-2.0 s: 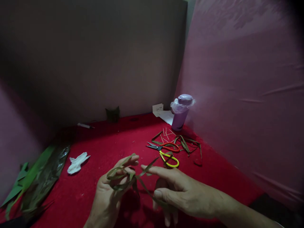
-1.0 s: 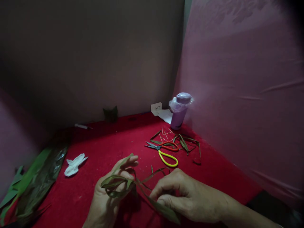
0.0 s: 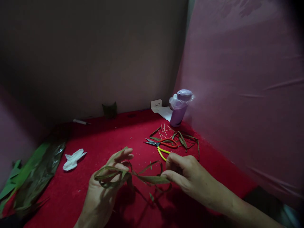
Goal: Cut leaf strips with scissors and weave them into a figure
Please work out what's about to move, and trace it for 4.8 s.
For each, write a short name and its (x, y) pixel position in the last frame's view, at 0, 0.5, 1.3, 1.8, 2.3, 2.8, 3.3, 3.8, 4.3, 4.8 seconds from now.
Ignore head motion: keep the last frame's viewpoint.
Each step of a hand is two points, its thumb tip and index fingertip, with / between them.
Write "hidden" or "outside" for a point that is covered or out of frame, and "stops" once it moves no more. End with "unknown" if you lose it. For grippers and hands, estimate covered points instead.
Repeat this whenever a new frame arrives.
woven green leaf-strip figure: (125, 175) (126, 174) (120, 178) (117, 176) (122, 186) (132, 184) (138, 179) (139, 177) (141, 179) (138, 180)
left hand: (128, 170)/(127, 171) (127, 170)/(126, 171) (125, 170)/(124, 173) (125, 170)/(127, 175) (130, 181)/(130, 176) (130, 187)/(135, 181) (130, 180)/(140, 182) (130, 181)/(141, 181) (130, 181)/(143, 179) (133, 184)/(138, 177)
right hand: (164, 172)/(169, 175) (162, 170)/(163, 164) (154, 148)/(150, 149) (137, 182)/(132, 178) (138, 186)/(129, 186) (144, 199)/(140, 193) (133, 161)/(143, 166) (135, 160)/(145, 165) (137, 154)/(147, 159) (136, 151)/(141, 158)

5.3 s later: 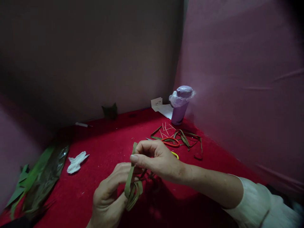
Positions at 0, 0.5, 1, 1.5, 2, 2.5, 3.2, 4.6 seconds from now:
woven green leaf-strip figure: (134, 186) (134, 185) (124, 174) (122, 174) (130, 188) (133, 193) (137, 190) (134, 188)
left hand: (134, 188)/(136, 178) (134, 186)/(137, 176) (130, 175)/(128, 167) (130, 174)/(129, 170) (140, 189)/(139, 191) (141, 202)/(137, 197) (141, 185)/(136, 189) (138, 184)/(136, 184)
right hand: (130, 161)/(139, 162) (132, 159)/(131, 160) (131, 179)/(130, 175) (129, 182)/(127, 182) (133, 178)/(123, 173) (130, 172)/(121, 177) (137, 166)/(132, 181) (142, 160)/(148, 169)

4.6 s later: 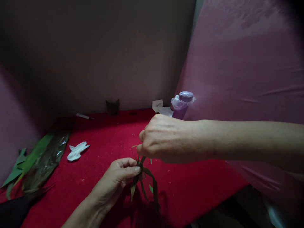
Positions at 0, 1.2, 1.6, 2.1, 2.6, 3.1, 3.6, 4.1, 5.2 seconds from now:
right hand: (150, 146)/(155, 153) (142, 155)/(147, 157) (138, 153)/(144, 154) (146, 145)/(155, 145) (151, 139)/(156, 142) (148, 140)/(150, 142) (151, 134)/(155, 137) (155, 150)/(148, 144) (154, 156)/(153, 158)

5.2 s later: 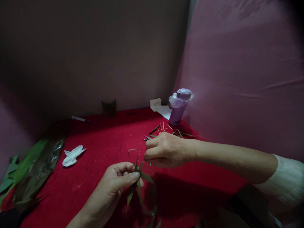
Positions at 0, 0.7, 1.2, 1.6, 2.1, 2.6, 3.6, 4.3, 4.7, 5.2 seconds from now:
woven green leaf-strip figure: (139, 173) (142, 174) (145, 175) (143, 179) (142, 183) (141, 184) (141, 183) (143, 185) stops
left hand: (141, 175)/(138, 176) (143, 175)/(140, 172) (140, 178)/(141, 176) (131, 179)/(145, 175) (127, 185)/(146, 182) (126, 185)/(144, 185) (130, 179)/(139, 177) (129, 180)/(144, 182) (129, 181)/(143, 183) (128, 181)/(141, 186)
right hand: (151, 159)/(151, 161) (149, 165)/(144, 165) (151, 169)/(152, 173) (151, 173)/(149, 174) (152, 173)/(144, 176) (155, 179)/(145, 180) (146, 179)/(153, 188) (157, 183)/(154, 188) (155, 180)/(149, 184) (148, 182)/(146, 184)

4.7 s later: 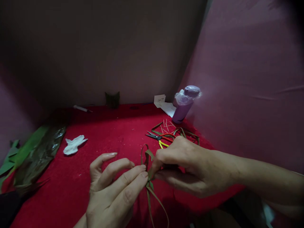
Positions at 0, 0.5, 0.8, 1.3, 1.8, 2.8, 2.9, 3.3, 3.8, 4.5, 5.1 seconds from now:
woven green leaf-strip figure: (149, 179) (149, 181) (151, 185) (149, 181) (148, 182) (148, 184) (147, 184) (148, 185) (150, 188) (146, 175) (144, 171)
left hand: (133, 174)/(147, 177) (133, 175)/(146, 180) (134, 183)/(148, 183) (131, 179)/(147, 184) (132, 174)/(149, 179) (135, 176)/(148, 177) (135, 175)/(148, 177) (135, 175)/(147, 180) (137, 176)/(150, 182) (138, 175)/(147, 183) (135, 174)/(146, 182)
right hand: (163, 176)/(155, 179) (154, 177)/(152, 179) (151, 175)/(152, 180) (154, 180)/(155, 183) (159, 183)/(152, 188) (155, 182)/(155, 184) (154, 182)/(155, 182) (150, 179)/(153, 180) (149, 177)/(149, 178) (159, 166)/(164, 172) (159, 170)/(149, 173)

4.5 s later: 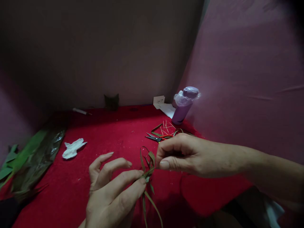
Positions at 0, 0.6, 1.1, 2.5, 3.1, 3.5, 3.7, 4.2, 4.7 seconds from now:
woven green leaf-strip figure: (147, 177) (145, 173) (138, 166) (135, 170) (136, 169) (137, 169) stops
left hand: (139, 177)/(148, 186) (136, 176)/(147, 184) (127, 172)/(139, 173) (126, 174)/(139, 172) (127, 174)/(138, 172) (127, 173)/(140, 173) (128, 173)/(142, 176) (131, 175)/(146, 177) (131, 175)/(144, 175)
right hand: (159, 167)/(166, 173) (160, 172)/(150, 175) (169, 151)/(168, 155) (152, 172)/(140, 179) (148, 172)/(146, 174) (149, 167)/(138, 162) (148, 166)/(138, 166) (143, 171)/(145, 165) (141, 170)/(144, 170)

